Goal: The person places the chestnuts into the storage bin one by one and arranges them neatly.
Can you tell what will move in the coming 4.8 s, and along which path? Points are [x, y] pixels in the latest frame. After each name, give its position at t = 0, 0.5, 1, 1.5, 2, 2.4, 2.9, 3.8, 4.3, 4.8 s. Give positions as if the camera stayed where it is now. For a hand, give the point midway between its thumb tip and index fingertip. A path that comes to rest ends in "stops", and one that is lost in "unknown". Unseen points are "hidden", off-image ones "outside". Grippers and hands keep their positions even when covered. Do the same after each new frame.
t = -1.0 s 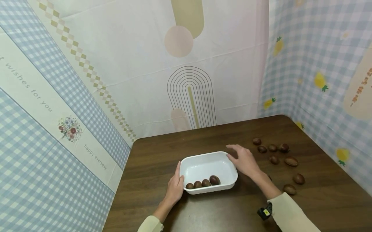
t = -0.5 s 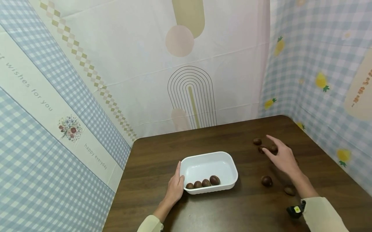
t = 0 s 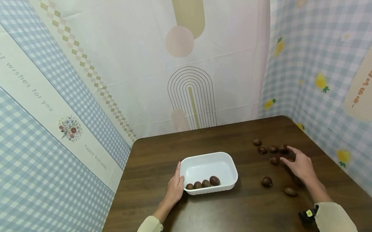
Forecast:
brown chestnut: [291, 162] [290, 162] [290, 163] [283, 160] [276, 156] [268, 154] [255, 153] [235, 157] [226, 160] [220, 163]
right hand: [285, 151] [289, 160] [290, 161] [283, 158] [275, 154] [266, 152] [254, 151] [234, 155] [225, 159] [220, 163]

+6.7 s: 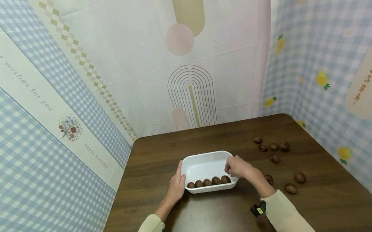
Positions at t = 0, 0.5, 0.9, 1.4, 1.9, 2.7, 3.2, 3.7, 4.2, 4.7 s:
brown chestnut: [300, 177] [300, 177] [300, 177] [300, 177] [300, 177] [299, 176] [281, 163] [256, 151] [228, 150] [208, 156]
right hand: [229, 172] [245, 156] [266, 146] [297, 158] [301, 175] [298, 175] [280, 162] [254, 151] [229, 150] [209, 155]

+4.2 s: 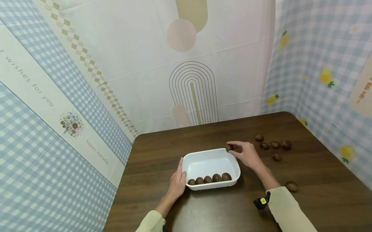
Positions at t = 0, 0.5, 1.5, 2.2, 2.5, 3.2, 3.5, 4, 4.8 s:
brown chestnut: [230, 148] [210, 154] [191, 171] [191, 175] stops
right hand: [230, 148] [210, 153] [191, 170] [190, 171] [192, 168] [217, 148] [240, 142] [278, 135] [285, 143]

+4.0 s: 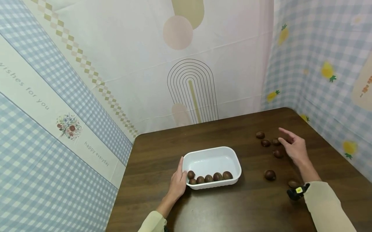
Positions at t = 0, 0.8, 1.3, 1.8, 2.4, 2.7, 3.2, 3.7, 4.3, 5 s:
brown chestnut: [288, 142] [289, 142] [289, 145] [289, 146] [255, 140] [235, 142] [214, 149] [202, 158] [199, 168] [199, 173]
right hand: [279, 132] [287, 140] [289, 143] [287, 144] [255, 139] [235, 141] [214, 149] [202, 157] [199, 169] [197, 171]

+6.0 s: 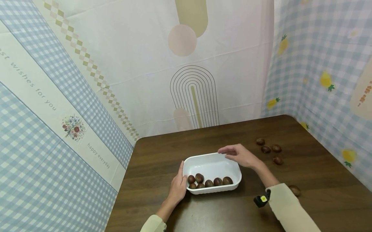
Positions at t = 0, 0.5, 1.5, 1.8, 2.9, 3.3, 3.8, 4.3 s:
brown chestnut: [295, 191] [295, 191] [296, 191] [295, 191] [252, 155] [232, 153] [216, 158] [210, 168]
right hand: [224, 154] [263, 163] [293, 190] [293, 190] [250, 155] [230, 153] [215, 158] [209, 168]

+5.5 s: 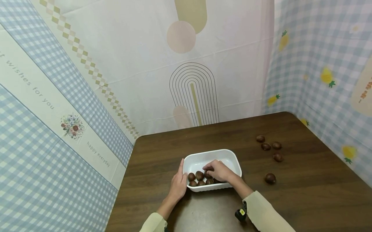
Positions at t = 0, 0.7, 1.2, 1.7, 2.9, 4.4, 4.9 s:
brown chestnut: [270, 179] [270, 179] [270, 179] [270, 179] [272, 182] [220, 158] [216, 163]
right hand: [206, 171] [233, 145] [265, 149] [274, 169] [271, 180] [220, 158] [215, 163]

